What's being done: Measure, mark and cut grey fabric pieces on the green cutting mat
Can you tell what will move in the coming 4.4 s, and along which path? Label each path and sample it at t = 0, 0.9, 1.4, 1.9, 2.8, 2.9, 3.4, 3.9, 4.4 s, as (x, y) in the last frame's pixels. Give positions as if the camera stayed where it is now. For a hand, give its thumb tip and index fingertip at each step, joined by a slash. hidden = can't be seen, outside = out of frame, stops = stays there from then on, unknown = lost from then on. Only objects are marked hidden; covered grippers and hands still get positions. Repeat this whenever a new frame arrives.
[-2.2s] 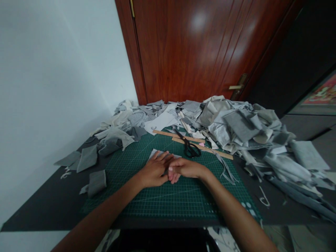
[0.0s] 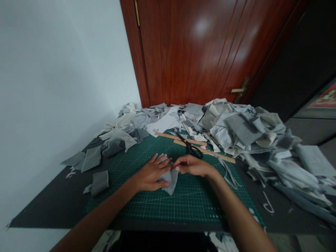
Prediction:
folded light grey fabric piece: (170, 177) (170, 180) (167, 182) (166, 184) (166, 175) (168, 173) (169, 168) stops
left hand: (169, 187)/(175, 167) (177, 216)/(175, 173) (185, 237)/(179, 182) (176, 249)/(172, 201) (172, 153)/(174, 157) (175, 160)/(175, 158) (174, 156)/(173, 157) stops
right hand: (175, 171)/(174, 171) (172, 170)/(174, 172) (169, 170)/(169, 170) (170, 171)/(170, 168) (171, 162)/(168, 160) (174, 160)/(170, 153) (175, 155)/(176, 152) (175, 155)/(172, 152) (176, 155)/(173, 155)

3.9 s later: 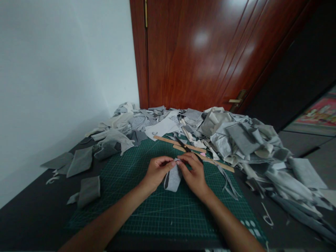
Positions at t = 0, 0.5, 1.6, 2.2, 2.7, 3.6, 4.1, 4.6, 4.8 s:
right hand: (179, 162)/(175, 159) (180, 161)/(176, 162) (177, 164)/(175, 165) (177, 164)/(176, 167) (177, 164)/(174, 168) (175, 164)/(176, 167) (176, 163)/(176, 166) (176, 163)/(175, 162) (175, 163)/(173, 163)

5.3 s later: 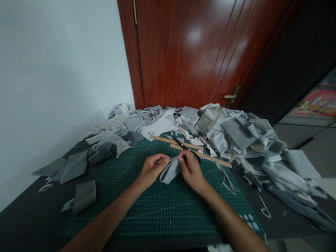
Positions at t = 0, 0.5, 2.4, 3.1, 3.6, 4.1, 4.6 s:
folded light grey fabric piece: (171, 171) (177, 164) (174, 174) (171, 166) (166, 157) (167, 162) (167, 166)
left hand: (172, 160)/(171, 162) (182, 174)/(180, 170) (176, 168)/(175, 170) (172, 162)/(172, 164) (165, 156)/(165, 157) stops
right hand: (180, 158)/(178, 160) (192, 152)/(190, 153) (179, 157)/(175, 157) (176, 159)/(174, 161) (217, 143)/(225, 138) (177, 166)/(165, 160) (177, 166)/(166, 162)

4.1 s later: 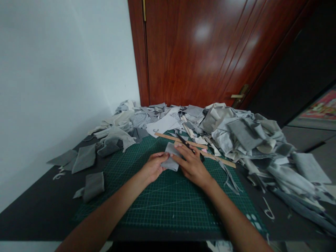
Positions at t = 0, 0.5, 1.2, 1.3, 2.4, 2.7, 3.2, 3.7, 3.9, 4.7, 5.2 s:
folded light grey fabric piece: (171, 158) (172, 162) (172, 165) (172, 165) (171, 172) (172, 171) (171, 170) (174, 170) (175, 170) (172, 163) (168, 157)
left hand: (172, 153)/(171, 155) (170, 151)/(170, 156) (175, 155)/(175, 157) (175, 155)/(174, 158) (175, 157)/(173, 158) (175, 157)/(173, 157) (176, 157)/(174, 157) (174, 154)/(174, 160) (175, 155)/(171, 164) (171, 151)/(168, 159) (165, 148)/(164, 152)
right hand: (182, 162)/(170, 155) (181, 162)/(171, 158) (172, 163)/(170, 164) (172, 162)/(169, 162) (175, 159)/(178, 162) (177, 157)/(178, 159) (176, 158)/(176, 157) (178, 156)/(175, 156) (178, 156)/(176, 156) (175, 157)/(178, 165) (175, 171)/(176, 149)

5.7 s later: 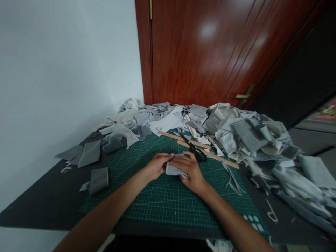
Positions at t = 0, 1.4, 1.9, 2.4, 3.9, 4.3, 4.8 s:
right hand: (179, 171)/(167, 165) (176, 161)/(175, 159) (181, 158)/(179, 155) (180, 159)/(179, 158) (184, 158)/(179, 158) (182, 158)/(179, 159) (181, 159)/(178, 160)

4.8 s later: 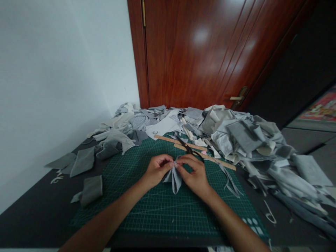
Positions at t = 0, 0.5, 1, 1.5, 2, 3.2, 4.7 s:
folded light grey fabric piece: (174, 178) (174, 179) (175, 180) (173, 181) (173, 182) (173, 167) (171, 157)
left hand: (177, 163)/(173, 165) (178, 165)/(174, 165) (177, 165)/(173, 166) (176, 166)/(175, 165) (178, 167)/(176, 166) (170, 156)/(166, 154) (163, 150)/(161, 157)

